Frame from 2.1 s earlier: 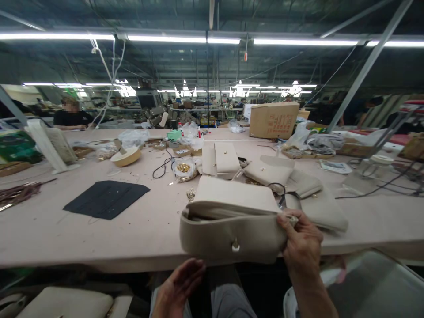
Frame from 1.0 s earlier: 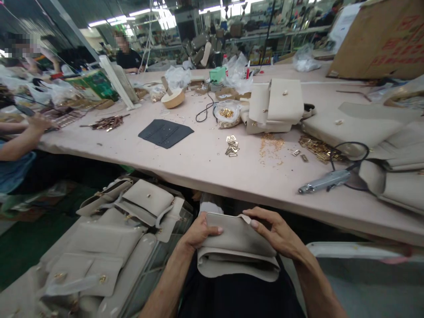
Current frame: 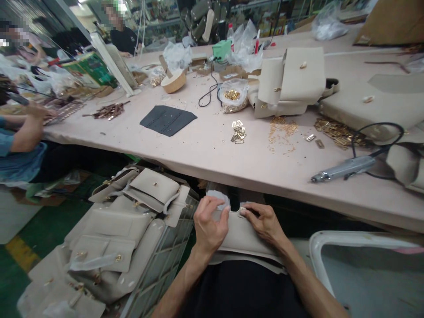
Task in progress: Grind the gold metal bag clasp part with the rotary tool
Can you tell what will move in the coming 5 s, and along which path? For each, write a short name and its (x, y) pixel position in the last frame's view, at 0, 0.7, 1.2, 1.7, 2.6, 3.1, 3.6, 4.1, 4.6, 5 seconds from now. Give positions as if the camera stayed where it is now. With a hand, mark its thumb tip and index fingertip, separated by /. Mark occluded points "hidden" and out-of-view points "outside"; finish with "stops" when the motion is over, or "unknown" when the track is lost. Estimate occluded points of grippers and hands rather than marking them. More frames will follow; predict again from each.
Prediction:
beige leather handbag: (240, 240) (244, 241) (244, 240) (244, 238) (243, 226) (246, 218) (245, 222) (243, 226) (242, 230) (242, 234)
gold clasp frame: (319, 143) (319, 143) (319, 143) (319, 143) (319, 143) (319, 143) (315, 140) (311, 136) (242, 203) (241, 210)
left hand: (229, 208)/(228, 204) (245, 211)/(239, 206) (244, 207)/(234, 205) unknown
right hand: (243, 211)/(241, 211) (248, 214)/(243, 205) (244, 213)/(241, 207) (243, 217)/(242, 207) (247, 210)/(244, 207) (256, 201)/(255, 205) (322, 141)/(326, 139) (315, 144)/(313, 146) (250, 200)/(241, 202) (244, 201)/(239, 201)

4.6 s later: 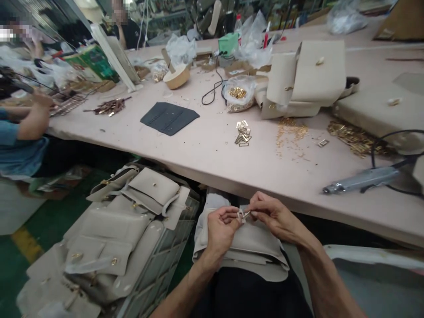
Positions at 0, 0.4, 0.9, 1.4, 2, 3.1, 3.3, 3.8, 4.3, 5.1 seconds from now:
left hand: (246, 219)/(239, 212) (245, 224)/(237, 212) (245, 224)/(236, 216) (245, 217)/(235, 214) (242, 213)/(241, 213) (253, 210)/(252, 218) (254, 210)/(253, 217) (255, 211)/(253, 213) (249, 213)/(248, 210) (253, 215)/(248, 213)
right hand: (254, 212)/(244, 214) (247, 212)/(241, 211) (242, 214)/(238, 213) (245, 218)/(238, 214) (248, 218)/(241, 217) (247, 205)/(245, 209) (248, 207)/(246, 208) (249, 205)/(247, 209) (247, 206)/(245, 205) (248, 203)/(247, 209)

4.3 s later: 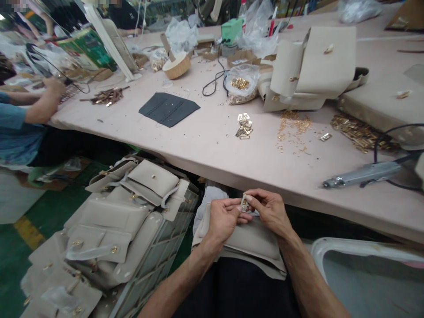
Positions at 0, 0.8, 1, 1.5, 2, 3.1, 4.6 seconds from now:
beige leather handbag: (242, 240) (243, 241) (243, 244) (243, 238) (236, 232) (232, 234) (237, 238)
gold clasp frame: (244, 204) (246, 205) (246, 207) (250, 206) hidden (232, 201) (235, 201)
gold clasp backing plate: hidden hidden hidden hidden hidden (241, 147) (241, 188)
left hand: (248, 204)/(247, 202) (252, 207)/(247, 205) (257, 211)/(248, 207) (255, 202)/(253, 212) (246, 201)/(249, 213) (236, 197)/(240, 209) (237, 202)/(241, 207)
right hand: (246, 197)/(244, 197) (247, 195)/(246, 201) (247, 195)/(246, 200) (246, 194)/(245, 200) (240, 194)/(240, 201) (244, 147)/(242, 142) (241, 186)/(240, 183)

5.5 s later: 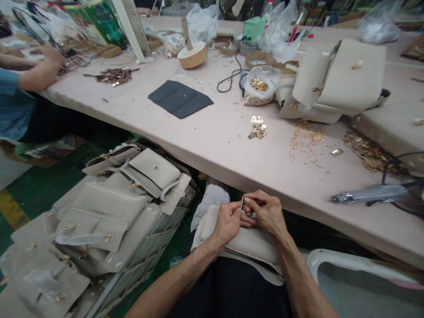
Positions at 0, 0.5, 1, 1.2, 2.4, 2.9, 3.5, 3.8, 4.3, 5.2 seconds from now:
beige leather handbag: (241, 244) (242, 245) (242, 244) (242, 244) (243, 247) (242, 246) (244, 244) (245, 240) (249, 236) (252, 237)
gold clasp backing plate: (244, 203) (244, 205) (243, 205) (244, 204) (251, 210) (247, 208) (247, 207) stops
grey corded rotary tool: (371, 193) (371, 193) (371, 193) (371, 193) (371, 193) (371, 193) (371, 193) (371, 193) (372, 192) (410, 201)
left hand: (247, 208)/(252, 211) (249, 206)/(252, 211) (247, 208)/(252, 207) (248, 207)/(250, 204) (256, 212)/(256, 219) (254, 210)/(254, 215) (256, 212)/(253, 214) (255, 207)/(251, 212) stops
right hand: (245, 198)/(244, 199) (244, 198)/(243, 198) (244, 203)/(241, 196) (244, 204)/(242, 198) (256, 213)/(250, 208) (253, 207)/(247, 203) (252, 207)/(247, 204) (254, 201)/(249, 199) (363, 183)/(391, 193) (396, 199)/(410, 199)

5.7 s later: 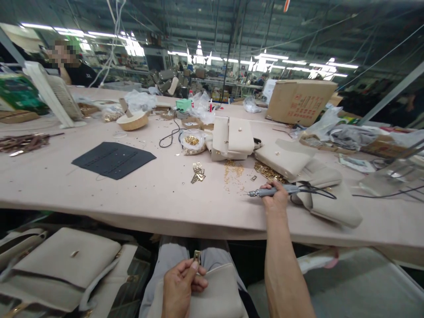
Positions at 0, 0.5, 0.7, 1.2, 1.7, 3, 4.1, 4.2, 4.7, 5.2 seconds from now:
beige leather handbag: (202, 298) (202, 287) (202, 286) (201, 287) (199, 289) (197, 303) (202, 307) (202, 307) (203, 310) (206, 308)
gold clasp backing plate: (197, 256) (198, 252) (197, 251) (196, 251) (195, 252) (196, 254) (201, 252) (202, 252) (204, 254) (209, 251)
grey corded rotary tool: (275, 191) (271, 189) (270, 188) (270, 188) (270, 188) hidden (241, 224) (241, 224) (242, 225) (248, 226)
left hand: (201, 259)/(202, 266) (201, 255)/(202, 263) (201, 253)/(201, 262) (200, 255)/(200, 263) (198, 256)/(199, 264) (201, 255)/(202, 264) (204, 251)/(206, 260) (205, 250)/(207, 260) (207, 252)/(209, 262) (212, 253)/(215, 260)

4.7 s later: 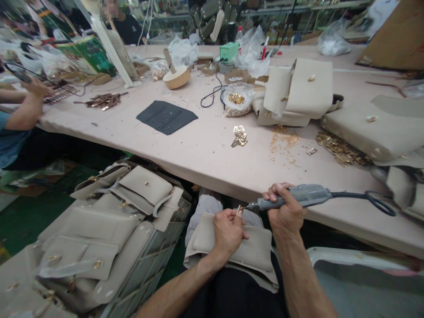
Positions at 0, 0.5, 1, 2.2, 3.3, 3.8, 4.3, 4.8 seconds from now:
beige leather handbag: (235, 250) (238, 250) (242, 250) (230, 241) (234, 238) stops
gold clasp backing plate: (240, 211) (245, 211) (250, 213) (239, 209) stops
grey corded rotary tool: (292, 198) (301, 200) (308, 205) (350, 163) (336, 163) stops
left hand: (243, 211)/(243, 219) (247, 213)/(249, 219) (255, 215)/(255, 221) (238, 215)/(239, 216) (243, 210)/(240, 218) stops
right hand: (277, 185)/(285, 192) (283, 187)/(291, 195) (287, 192)/(293, 199) (347, 150)/(351, 157) (333, 150)/(337, 157) stops

